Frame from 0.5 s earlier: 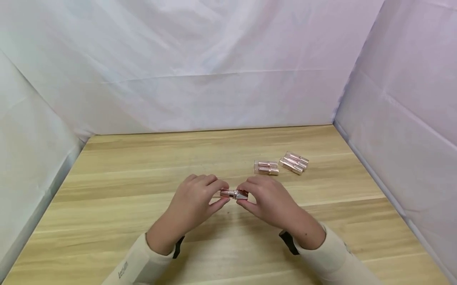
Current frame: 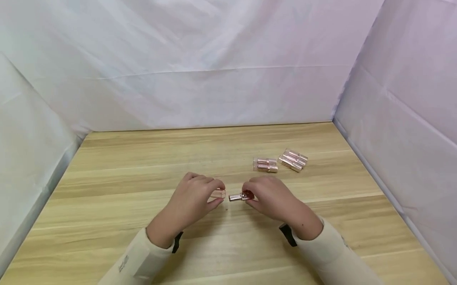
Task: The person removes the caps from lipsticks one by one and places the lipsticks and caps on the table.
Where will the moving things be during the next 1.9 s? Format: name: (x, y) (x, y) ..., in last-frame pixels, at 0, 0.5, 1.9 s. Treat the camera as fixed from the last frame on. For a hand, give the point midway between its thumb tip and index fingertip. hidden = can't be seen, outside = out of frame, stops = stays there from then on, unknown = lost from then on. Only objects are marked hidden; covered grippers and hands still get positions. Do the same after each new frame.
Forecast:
rose-gold lipstick: (241, 196) (242, 199) (234, 178)
right hand: (245, 200) (246, 203) (233, 184)

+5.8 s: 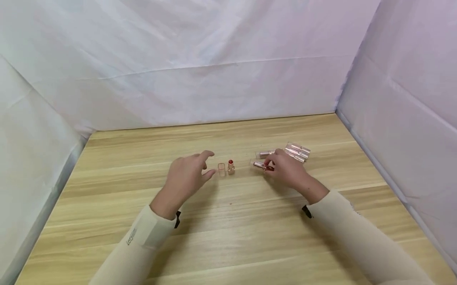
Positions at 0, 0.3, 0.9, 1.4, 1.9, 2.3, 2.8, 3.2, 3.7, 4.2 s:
rose-gold lipstick: (264, 166) (250, 173) (235, 177) (233, 181) stops
clear lipstick cap: (256, 163) (242, 170) (224, 177) (222, 181) (221, 182) stops
left hand: (214, 165) (219, 172) (229, 178) (231, 183) (228, 184) stops
right hand: (265, 171) (252, 178) (234, 182) (232, 185) (232, 185) (232, 185) (234, 186) (235, 187) stops

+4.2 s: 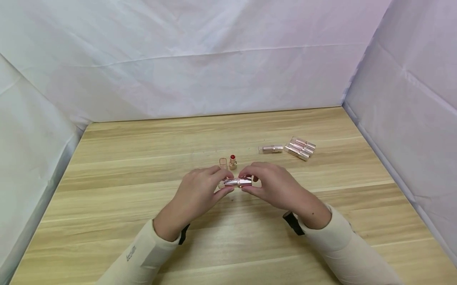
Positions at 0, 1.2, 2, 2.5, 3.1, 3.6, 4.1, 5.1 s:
clear lipstick cap: (226, 183) (228, 185) (228, 184) (228, 184) (228, 187) (222, 184) (221, 181) (219, 174)
left hand: (233, 186) (232, 189) (232, 188) (232, 188) (233, 191) (226, 187) (221, 184) (220, 179)
right hand: (240, 187) (241, 188) (241, 187) (241, 187) (242, 191) (247, 185) (250, 181) (241, 180)

